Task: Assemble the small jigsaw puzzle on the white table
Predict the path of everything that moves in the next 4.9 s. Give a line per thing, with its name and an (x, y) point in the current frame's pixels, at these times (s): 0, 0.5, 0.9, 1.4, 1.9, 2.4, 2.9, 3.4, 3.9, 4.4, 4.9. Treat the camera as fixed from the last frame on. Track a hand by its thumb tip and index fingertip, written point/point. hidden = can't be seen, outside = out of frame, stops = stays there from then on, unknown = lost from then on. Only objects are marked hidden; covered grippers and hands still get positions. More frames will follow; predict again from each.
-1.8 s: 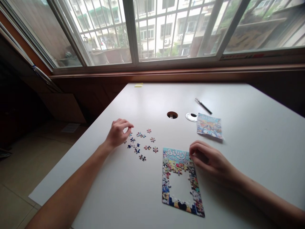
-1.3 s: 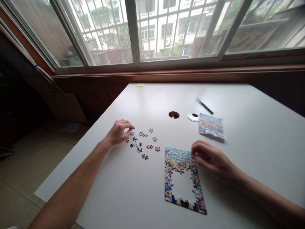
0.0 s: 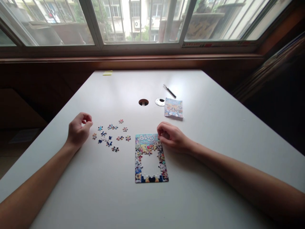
small reddish multicolored jigsaw piece: (94, 136) (94, 136) (96, 135) (97, 135) (97, 135) (98, 135) (97, 134) (137, 134) (150, 152) (153, 156) (153, 156)
left hand: (92, 121)/(92, 121) (93, 131)/(98, 127) (95, 137)/(97, 135) (96, 138)/(101, 133) (98, 138)/(97, 138) (98, 137)/(97, 136) (97, 135)/(96, 134) (136, 143)/(137, 140) (148, 153)/(150, 152) (153, 157)/(156, 156) (153, 155)/(155, 157)

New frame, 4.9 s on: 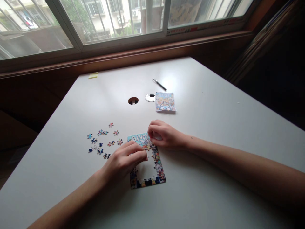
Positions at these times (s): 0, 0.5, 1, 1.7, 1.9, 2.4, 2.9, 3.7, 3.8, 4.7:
small reddish multicolored jigsaw piece: (146, 158) (150, 153) (151, 153) (150, 153) (149, 153) (147, 152) stops
left hand: (145, 158)/(147, 159) (148, 154)/(153, 153) (148, 153)/(154, 152) (144, 153)/(151, 152) (142, 152)/(149, 152) (91, 134)/(95, 135) (97, 148)/(101, 149) (106, 157)/(111, 157) stops

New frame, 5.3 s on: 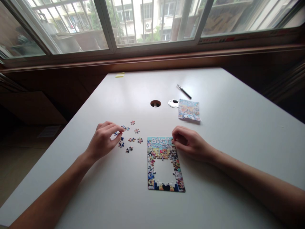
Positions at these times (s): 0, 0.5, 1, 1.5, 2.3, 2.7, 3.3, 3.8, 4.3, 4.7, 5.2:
small pink jigsaw piece: (133, 122) (133, 122) (133, 122) (133, 122) (133, 128) (133, 132) (136, 135) (157, 161) stops
left hand: (121, 133)/(123, 134) (125, 137)/(127, 137) (119, 132)/(123, 129) (113, 130)/(119, 124) (128, 133)/(137, 130) (131, 133)/(134, 133) (136, 137)/(136, 136) (157, 161)/(155, 161) (157, 161)/(155, 160) (157, 161)/(155, 161) (156, 163)/(158, 164)

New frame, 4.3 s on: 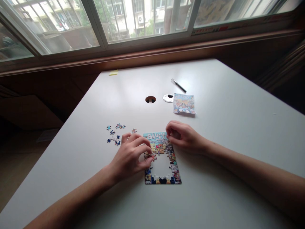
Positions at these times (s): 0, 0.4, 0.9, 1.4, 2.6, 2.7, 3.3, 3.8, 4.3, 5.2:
left hand: (153, 156)/(151, 155) (153, 157)/(151, 156) (153, 158)/(155, 159) (151, 164)/(156, 159) (123, 134)/(129, 127) (122, 133)/(127, 126) (121, 132)/(126, 129) (118, 131)/(122, 124) (117, 130)/(122, 126) (123, 147)/(127, 148)

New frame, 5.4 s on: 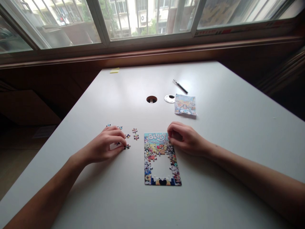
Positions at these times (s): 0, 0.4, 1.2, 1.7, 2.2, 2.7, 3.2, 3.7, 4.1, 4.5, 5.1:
black and orange jigsaw piece: (127, 147) (126, 149) (162, 150) (160, 151) (160, 152) (161, 154) (161, 153) (160, 154) (160, 155) (159, 156) (159, 158)
left hand: (123, 146)/(127, 148) (124, 147)/(125, 149) (163, 154)/(161, 149) (160, 158)/(156, 154) (158, 157)/(158, 151) (157, 156)/(163, 152) (155, 153)/(160, 152) (157, 158)/(160, 157) (155, 156)/(159, 156) (149, 157)/(156, 161) (151, 160)/(158, 162)
right hand: (173, 138)/(172, 138) (173, 138)/(172, 138) (167, 153)/(166, 151) (167, 153)/(166, 153) (167, 151)/(167, 153) (166, 156)/(164, 154) (166, 155)/(167, 158) (168, 154)/(168, 158) (166, 155)/(165, 157) (166, 155)/(168, 160) (165, 158)/(169, 161)

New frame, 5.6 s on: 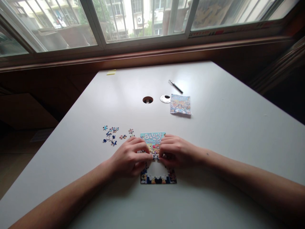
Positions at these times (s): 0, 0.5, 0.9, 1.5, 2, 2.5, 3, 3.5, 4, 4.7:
left hand: (145, 160)/(154, 161) (147, 160)/(153, 161) (145, 160)/(153, 161) (147, 159)/(153, 160) (148, 159)/(152, 161) (147, 159)/(153, 162) (148, 159)/(153, 160) (116, 128)/(121, 129) (107, 134)/(110, 134) (106, 130)/(106, 131)
right hand: (162, 156)/(165, 160) (162, 156)/(163, 159) (162, 157)/(164, 159) (162, 155)/(165, 159) (162, 155)/(166, 159) (162, 151)/(162, 155) (162, 156)/(159, 157) (162, 145)/(165, 150) (164, 139)/(167, 143) (164, 139)/(167, 143)

